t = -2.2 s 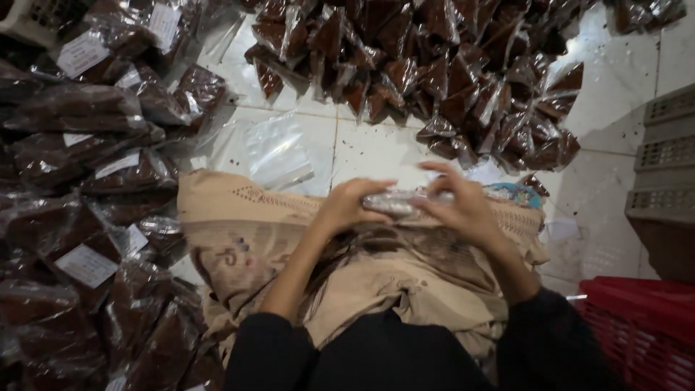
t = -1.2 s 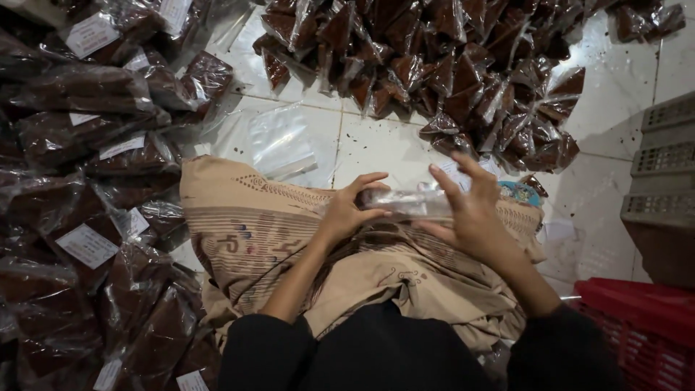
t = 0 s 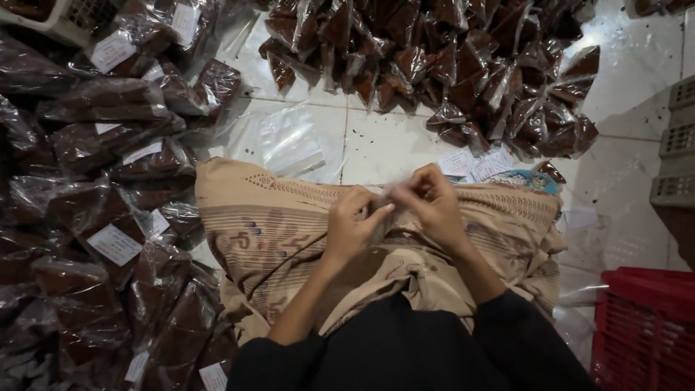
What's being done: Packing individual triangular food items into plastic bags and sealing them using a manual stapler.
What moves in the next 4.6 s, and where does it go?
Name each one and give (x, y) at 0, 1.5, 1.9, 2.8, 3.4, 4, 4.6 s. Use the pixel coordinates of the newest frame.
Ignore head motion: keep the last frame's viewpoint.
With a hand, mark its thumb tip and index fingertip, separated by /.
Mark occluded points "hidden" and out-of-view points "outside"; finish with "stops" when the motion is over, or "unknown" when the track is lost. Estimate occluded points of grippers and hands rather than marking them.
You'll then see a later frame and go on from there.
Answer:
filled clear plastic bag: (389, 206) (390, 198) (388, 195) (389, 186) outside hidden hidden
small pink stapler: hidden (429, 177) (426, 158) (420, 164) (426, 155) hidden hidden
clear plastic bag: (291, 143) (291, 143) (291, 143) (291, 143) (291, 143) (298, 121) (306, 127)
left hand: (391, 212)/(379, 212) (393, 196)/(386, 189) (386, 193)/(384, 186) (401, 185)/(396, 185) outside (292, 123)/(291, 109) (264, 113)/(256, 107)
right hand: (389, 198)/(409, 182) (432, 173)/(440, 163) (432, 144)/(427, 140) (448, 155)/(410, 168) (427, 146)/(420, 161) (378, 142)/(394, 121) (431, 167)/(428, 159)

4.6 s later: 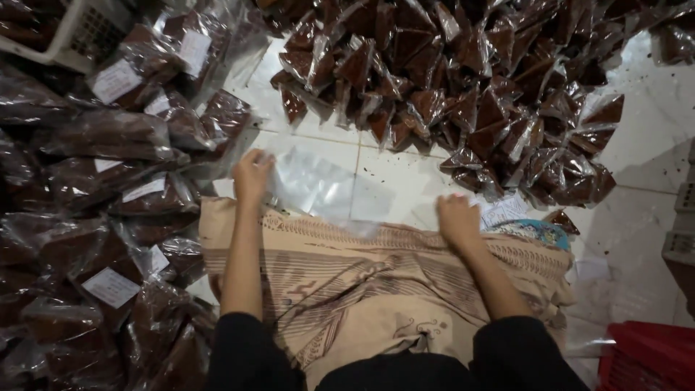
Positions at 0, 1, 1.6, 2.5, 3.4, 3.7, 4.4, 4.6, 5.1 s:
wrapped brown triangular snack: hidden hidden (419, 191) (386, 214) (392, 228) (383, 213) (433, 193) (403, 202) (403, 205)
left hand: (274, 162)/(265, 155) (347, 210)/(339, 219) (364, 214)/(348, 205) (348, 217)/(341, 218) (356, 224)/(339, 218) (355, 221)/(338, 215) (353, 223)/(339, 211) (347, 226)/(344, 213) (352, 218)/(348, 215)
right hand: (442, 218)/(439, 209) (421, 194)/(418, 194) (406, 170)/(424, 145) (386, 216)/(394, 194) (390, 235)/(390, 216) (380, 222)/(386, 196) (414, 203)/(433, 173) (390, 214)/(400, 191) (396, 218)/(399, 192)

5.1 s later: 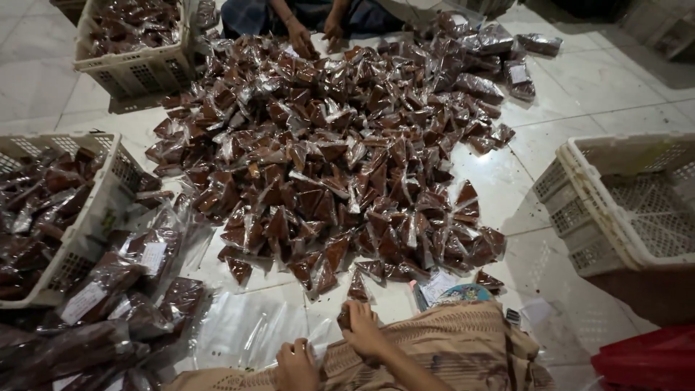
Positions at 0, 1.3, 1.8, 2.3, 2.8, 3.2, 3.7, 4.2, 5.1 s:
wrapped brown triangular snack: (344, 317) (327, 339) (314, 343) (306, 344) (298, 345) (298, 345) (307, 340) (317, 336) (293, 312)
wrapped brown triangular snack: (357, 287) (316, 325) (311, 328) hidden hidden hidden hidden hidden hidden
wrapped brown triangular snack: (371, 270) (371, 270) (371, 270) (350, 289) (344, 301) (352, 289) (348, 330) (332, 333) hidden
wrapped brown triangular snack: hidden (296, 270) (296, 270) (296, 270) (296, 294) (301, 301) (288, 328) (309, 327) hidden
left hand: (309, 348)/(306, 345) (312, 346)/(311, 345) (316, 345)/(316, 346) (322, 312)/(311, 315) (281, 297)/(293, 296) (298, 310)/(303, 309) (314, 334)/(297, 309) (335, 354)/(319, 318) (312, 314)/(307, 299)
right hand: (347, 332)/(343, 306) (324, 326)/(326, 326) (312, 333)/(319, 322) (342, 301)/(346, 292) (349, 298)/(343, 290) (355, 281)/(353, 277) (353, 334)/(352, 315) (343, 345)/(333, 321) (332, 281)/(338, 284)

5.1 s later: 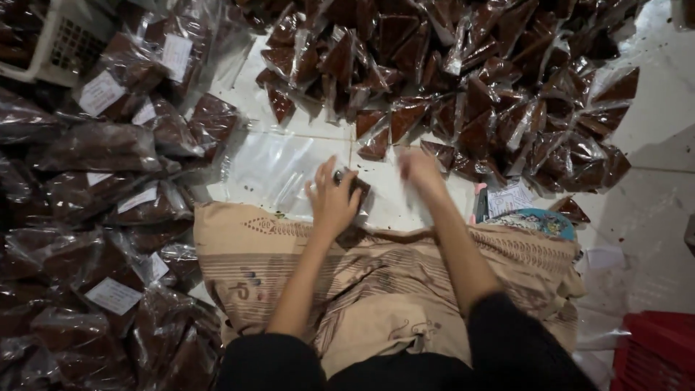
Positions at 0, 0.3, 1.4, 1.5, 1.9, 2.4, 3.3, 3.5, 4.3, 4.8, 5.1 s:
wrapped brown triangular snack: (353, 190) (341, 185) (341, 185) (341, 185) (341, 185) (329, 165) (322, 177) (322, 162) stops
wrapped brown triangular snack: (375, 144) (377, 141) (373, 216) (374, 217) (368, 213) hidden hidden hidden hidden hidden hidden
wrapped brown triangular snack: (405, 119) (409, 123) (391, 216) (386, 218) (380, 217) hidden hidden hidden hidden hidden hidden
wrapped brown triangular snack: (439, 154) (439, 154) (439, 154) (439, 154) (439, 154) (446, 152) (405, 202) (387, 217) (349, 193) (356, 192) (358, 192)
left hand: (363, 188)/(361, 170) (375, 150)/(381, 137) (372, 213)/(371, 212) (373, 211)/(371, 211) (367, 209)/(366, 204) (359, 198)/(355, 175) (368, 220)/(357, 188) (380, 221)/(367, 193) (362, 209)/(363, 206) (375, 211)/(373, 188) (376, 210)/(375, 187)
right hand: (394, 159)/(399, 163) (391, 137)/(413, 124) (381, 200)/(378, 196) (380, 198)/(378, 191) (372, 207)/(373, 195) (430, 173)/(430, 166) (409, 218)/(403, 196) (380, 222)/(394, 196) (509, 201)/(517, 188) (507, 202)/(514, 189) (507, 205)/(515, 183)

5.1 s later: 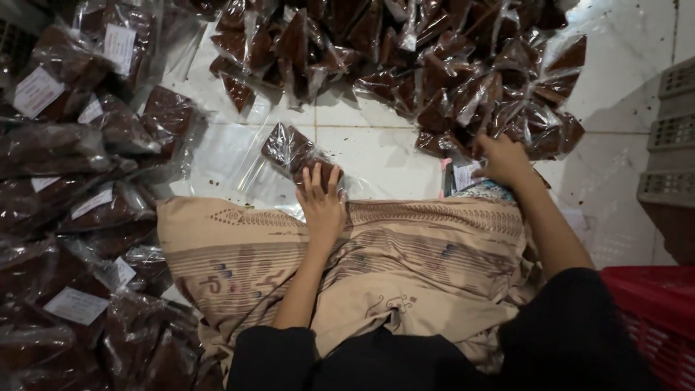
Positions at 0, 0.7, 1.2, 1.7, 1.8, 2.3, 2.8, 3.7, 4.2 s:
white paper label: (467, 175) (466, 170) (408, 184) (328, 174) (320, 165) (306, 174) stops
wrapped brown triangular snack: hidden hidden hidden hidden hidden (385, 135) (391, 129) (349, 192) (337, 224)
wrapped brown triangular snack: hidden hidden hidden hidden hidden hidden (459, 105) (357, 167) (350, 219)
left hand: (341, 190)/(337, 166) (337, 187)/(330, 163) (339, 192)/(335, 181) (364, 196)/(358, 196) (347, 179)/(341, 175) (387, 148)/(367, 112) (389, 148)/(398, 126) (335, 167)/(333, 158) (329, 208)/(327, 204)
right hand: (470, 173)/(478, 151) (473, 161)/(470, 151) (424, 181)/(421, 169) (352, 186)/(353, 184) (343, 188)/(345, 187) (412, 118)/(414, 97) (437, 110)/(455, 113) (355, 178)/(362, 154) (355, 220)/(344, 205)

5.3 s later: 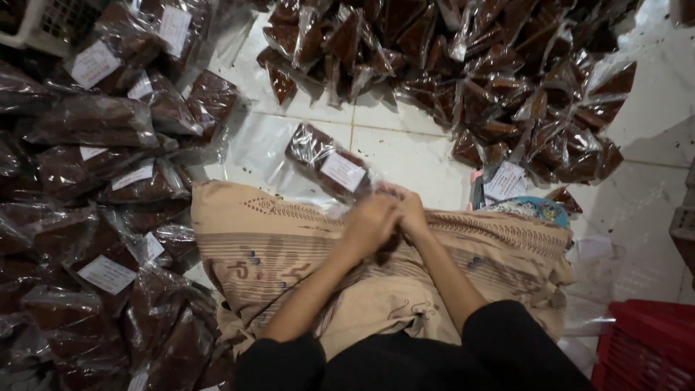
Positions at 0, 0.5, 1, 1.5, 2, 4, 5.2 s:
clear plastic bag: (342, 176) (410, 208) (401, 221) (384, 228) (382, 223) (51, 128) hidden
left hand: (396, 210)/(394, 201) (396, 228)/(398, 200) (393, 226)/(389, 220) (384, 239)/(373, 241) (391, 224)/(384, 225) (27, 177)/outside (369, 183)/(356, 173)
right hand: (380, 195)/(378, 186) (420, 212)/(425, 193) (431, 222)/(437, 222) (383, 251)/(400, 213) (389, 231)/(391, 223) (427, 147)/(441, 139) (432, 148)/(436, 147)

